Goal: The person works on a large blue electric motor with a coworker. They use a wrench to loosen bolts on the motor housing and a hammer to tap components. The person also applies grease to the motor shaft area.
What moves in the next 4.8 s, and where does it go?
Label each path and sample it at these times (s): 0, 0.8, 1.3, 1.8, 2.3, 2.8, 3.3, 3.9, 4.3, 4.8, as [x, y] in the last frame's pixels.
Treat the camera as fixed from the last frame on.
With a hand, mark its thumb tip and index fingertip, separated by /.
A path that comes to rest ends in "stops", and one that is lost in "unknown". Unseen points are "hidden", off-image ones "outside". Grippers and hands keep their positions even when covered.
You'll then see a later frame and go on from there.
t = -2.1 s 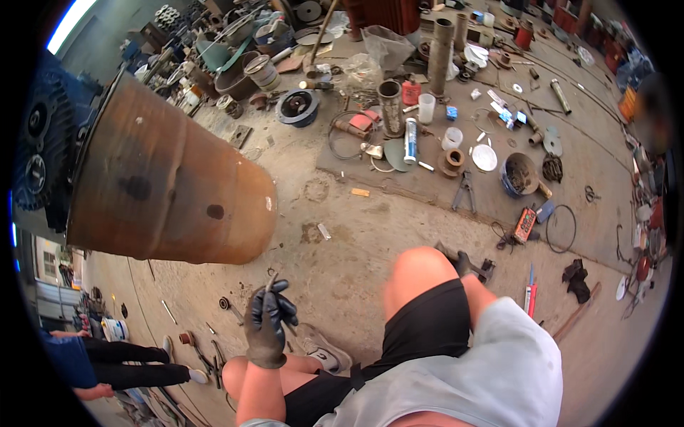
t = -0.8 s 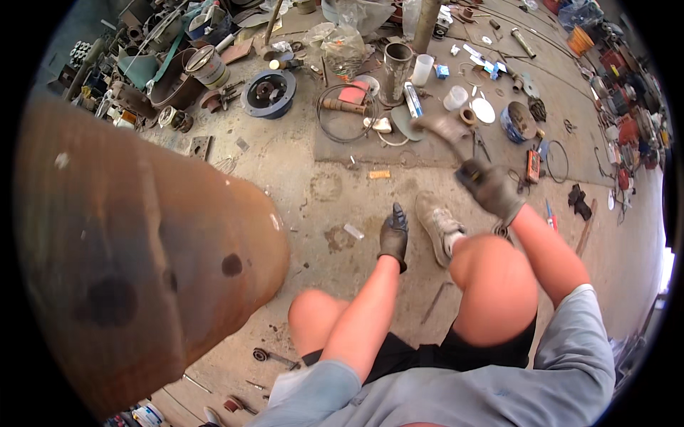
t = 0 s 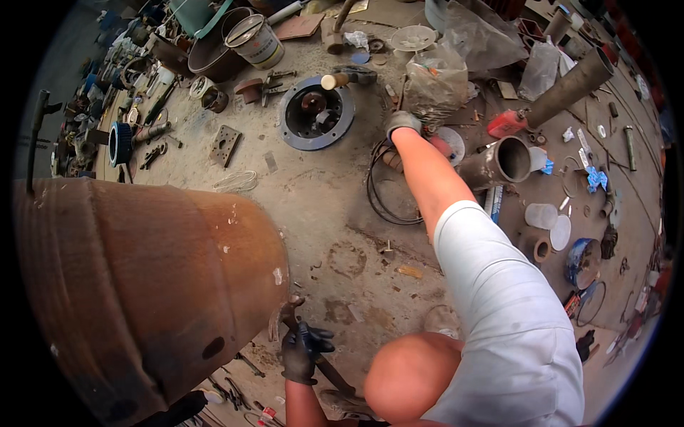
claw hammer: [315, 352] [334, 355] outside hidden outside outside outside outside hidden hidden
left hand: [301, 319]/[316, 328] [339, 359]/[354, 342] outside unknown
right hand: [394, 118]/[397, 117] [349, 348]/[350, 346] outside outside outside outside outside outside unknown

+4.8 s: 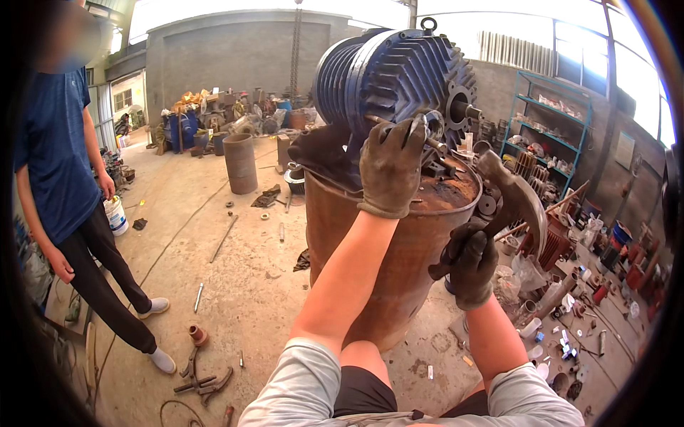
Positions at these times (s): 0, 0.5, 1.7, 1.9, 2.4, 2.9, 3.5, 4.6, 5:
claw hammer: [491, 227] [467, 213] [490, 225] [480, 219] [518, 278] [510, 281] [508, 274] [544, 201] [540, 180]
metal punch rod: [407, 132] [400, 134] [405, 130] [398, 132] [487, 187] [499, 166] [533, 162] [524, 82] [522, 82]
left hand: [415, 144]/[418, 123] [410, 146]/[415, 125] [412, 144]/[417, 117] [415, 146]/[421, 123] [514, 203]/[527, 195] [501, 178]/[516, 171] [491, 158]/[504, 156] [485, 111]/[494, 110] [487, 109]/[496, 107]
right hand: [474, 228]/[452, 232] [459, 226]/[443, 236] [473, 224]/[457, 231] [471, 232]/[459, 243] [512, 281]/[496, 287] [505, 285]/[495, 289] [508, 274]/[496, 280] [543, 200]/[536, 196] [525, 167]/[523, 169]

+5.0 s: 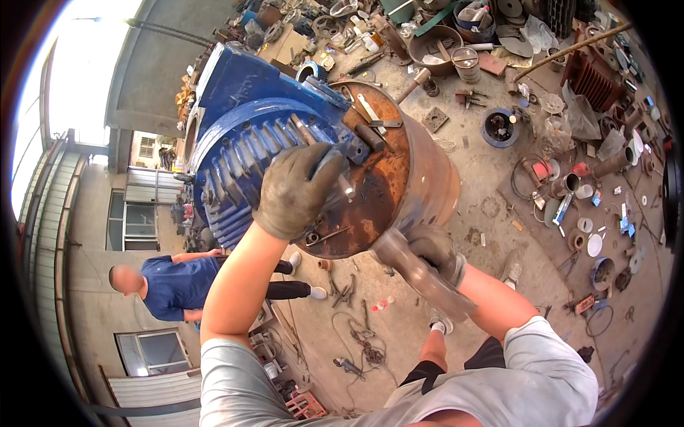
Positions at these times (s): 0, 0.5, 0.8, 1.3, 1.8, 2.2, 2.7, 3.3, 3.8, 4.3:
claw hammer: [421, 269] [405, 233] [399, 235] [475, 251] [512, 351] [483, 356] [468, 351] [483, 350] [502, 348] [509, 339]
metal punch rod: [323, 156] [323, 153] [325, 150] [389, 282] [394, 328] [421, 312] [442, 298] [519, 260] [552, 265] [552, 265]
left hand: [328, 176]/[340, 150] [331, 174]/[340, 156] [328, 170]/[340, 150] [392, 301]/[401, 285] [392, 328]/[394, 324] [408, 310]/[410, 308] [439, 290]/[440, 286] [502, 279]/[510, 270] [473, 322]/[474, 310] [479, 310]/[478, 305]
right hand: [399, 255]/[403, 249] [398, 250]/[398, 241] [398, 251]/[401, 244] [473, 260]/[454, 248] [529, 332]/[521, 334] [498, 345]/[489, 343] [473, 340]/[465, 342] [489, 341]/[483, 342] [511, 342]/[507, 341] [514, 331]/[509, 332]

